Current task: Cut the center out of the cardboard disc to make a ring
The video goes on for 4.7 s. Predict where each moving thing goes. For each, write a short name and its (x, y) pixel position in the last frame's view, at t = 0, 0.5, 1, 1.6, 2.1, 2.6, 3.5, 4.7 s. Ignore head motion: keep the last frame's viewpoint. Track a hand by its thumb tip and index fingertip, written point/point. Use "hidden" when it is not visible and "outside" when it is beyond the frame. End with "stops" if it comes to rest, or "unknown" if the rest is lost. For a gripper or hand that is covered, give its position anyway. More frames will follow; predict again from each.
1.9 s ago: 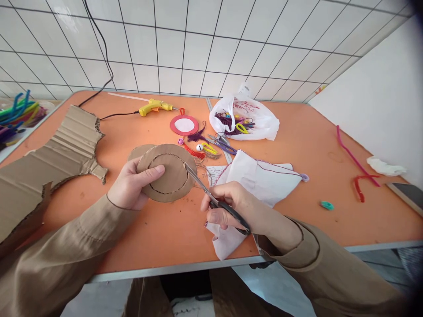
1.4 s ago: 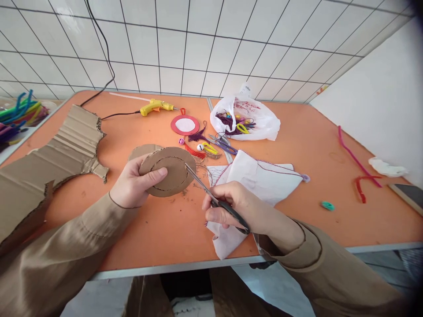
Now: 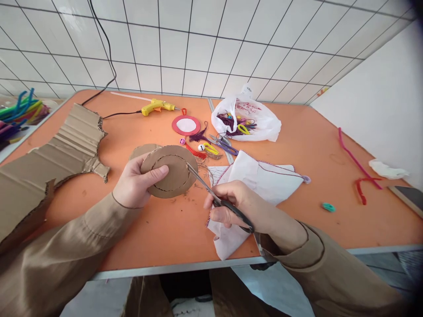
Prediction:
left hand: (173, 164)/(172, 158) (176, 171)/(175, 167) (170, 161)/(167, 155) (171, 164)/(168, 157) (175, 169)/(172, 160) (177, 172)/(174, 162) (177, 171)/(173, 161) (179, 173)/(174, 167)
right hand: (202, 220)/(210, 215) (200, 222)/(209, 215) (203, 219)/(209, 216) (205, 222)/(212, 218) (199, 224)/(210, 215) (199, 222)/(209, 217) (202, 217)/(210, 213) (200, 213)/(221, 217)

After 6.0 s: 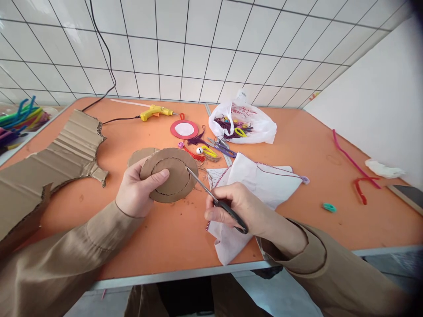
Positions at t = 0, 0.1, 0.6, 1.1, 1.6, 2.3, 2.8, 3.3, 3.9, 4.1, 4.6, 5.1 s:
cardboard disc with scored inner circle: (169, 175) (170, 176) (166, 172) (166, 172) (151, 160) (177, 200) (183, 203) (173, 187) (174, 164) (163, 157) stops
black-handled scissors: (213, 197) (215, 198) (214, 203) (207, 203) (204, 196) (219, 228) (227, 229) (212, 167) (224, 158) (217, 169) (206, 186) (207, 188)
left hand: (174, 167)/(170, 160) (174, 168)/(170, 160) (170, 168)/(166, 160) (175, 172)/(170, 164) (158, 154)/(154, 150) (175, 188)/(181, 186) (178, 194)/(185, 188) (180, 182)/(179, 173) (173, 164)/(174, 157) (162, 156)/(160, 142) (158, 153)/(157, 141) (158, 156)/(158, 142)
right hand: (198, 217)/(215, 217) (199, 217)/(217, 217) (212, 238)/(209, 223) (193, 229)/(202, 216) (197, 240)/(183, 204) (192, 272)/(188, 222) (207, 259)/(192, 236) (200, 181)/(196, 171) (208, 168)/(210, 162) (213, 180)/(204, 181) (207, 195)/(194, 199) (204, 197)/(198, 199)

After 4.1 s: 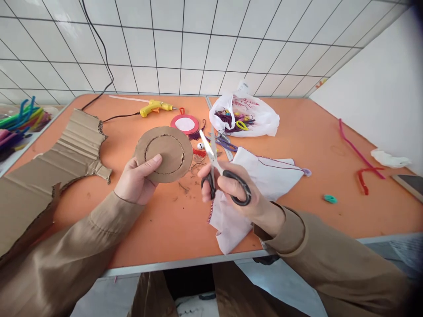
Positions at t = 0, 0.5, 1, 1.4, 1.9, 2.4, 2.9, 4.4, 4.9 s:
cardboard disc with scored inner circle: (164, 155) (160, 151) (162, 152) (165, 155) (162, 152) (164, 154) (162, 158) hidden (152, 150)
black-handled scissors: (217, 166) (206, 182) (208, 184) (203, 185) (209, 184) (202, 184) (205, 186) (212, 184) (212, 186)
right hand: (213, 176)/(205, 177) (208, 192)/(195, 195) (205, 193)/(199, 195) (192, 207)/(195, 196) (206, 196)/(199, 196) (196, 198)/(196, 195) (202, 197)/(197, 197) (202, 200)/(209, 202) (204, 207)/(204, 202)

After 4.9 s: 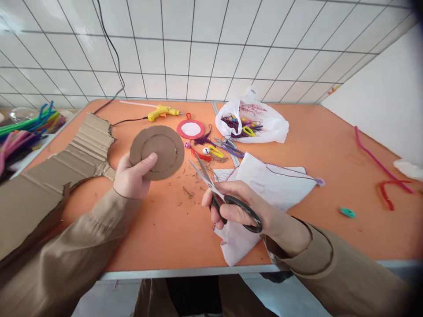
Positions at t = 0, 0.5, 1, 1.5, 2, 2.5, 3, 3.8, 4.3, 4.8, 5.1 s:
cardboard disc with scored inner circle: (157, 152) (166, 159) (171, 163) (172, 163) (170, 160) (162, 155) (169, 162) (172, 163) (172, 164) (166, 157) (166, 159)
left hand: (159, 152)/(155, 139) (165, 156)/(165, 142) (172, 162)/(172, 149) (172, 162)/(171, 150) (174, 162)/(172, 152) (159, 153)/(156, 137) (169, 160)/(167, 145) (171, 162)/(170, 148) (173, 162)/(172, 152) (166, 156)/(162, 142) (162, 155)/(161, 140)
right hand: (208, 213)/(208, 207) (212, 204)/(207, 205) (206, 207)/(214, 207) (202, 204)/(208, 207) (204, 203)/(212, 208) (217, 211)/(206, 207) (205, 211)/(209, 206) (202, 206)/(207, 208) (205, 206)/(212, 211) (201, 213)/(211, 212) (220, 219)/(208, 211)

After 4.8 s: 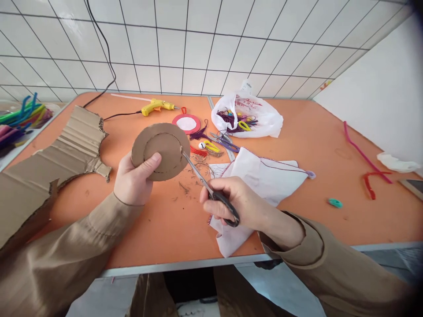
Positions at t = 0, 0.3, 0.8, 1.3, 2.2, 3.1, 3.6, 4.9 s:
cardboard disc with scored inner circle: (161, 152) (161, 155) (166, 158) (169, 160) (167, 158) (185, 185) (187, 179) (169, 157)
black-handled scissors: (209, 188) (216, 188) (215, 189) (211, 187) (213, 186) (227, 167) (229, 166) (210, 188)
left hand: (162, 151)/(157, 137) (158, 150)/(156, 135) (167, 154)/(161, 134) (170, 158)/(169, 148) (167, 155)/(164, 144) (180, 177)/(191, 168) (185, 178)/(192, 167) (168, 156)/(167, 149)
right hand: (198, 209)/(207, 207) (217, 214)/(205, 206) (209, 206)/(208, 206) (200, 208)/(203, 201) (202, 204)/(213, 207) (211, 184)/(216, 184) (212, 180)/(219, 181) (201, 197)/(202, 206)

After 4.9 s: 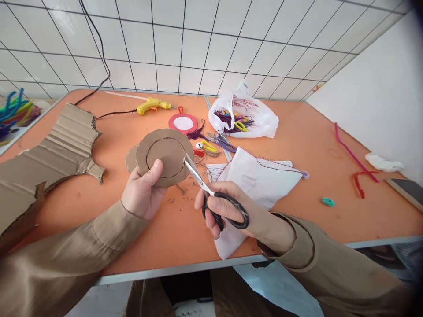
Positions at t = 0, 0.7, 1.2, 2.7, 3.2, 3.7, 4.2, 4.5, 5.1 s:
right hand: (199, 200)/(200, 208) (190, 208)/(197, 207) (189, 210)/(201, 207) (213, 202)/(201, 208) (208, 202)/(203, 209) (210, 200)/(206, 208) (211, 198)/(207, 209) (205, 202)/(206, 210) (196, 217)/(204, 214)

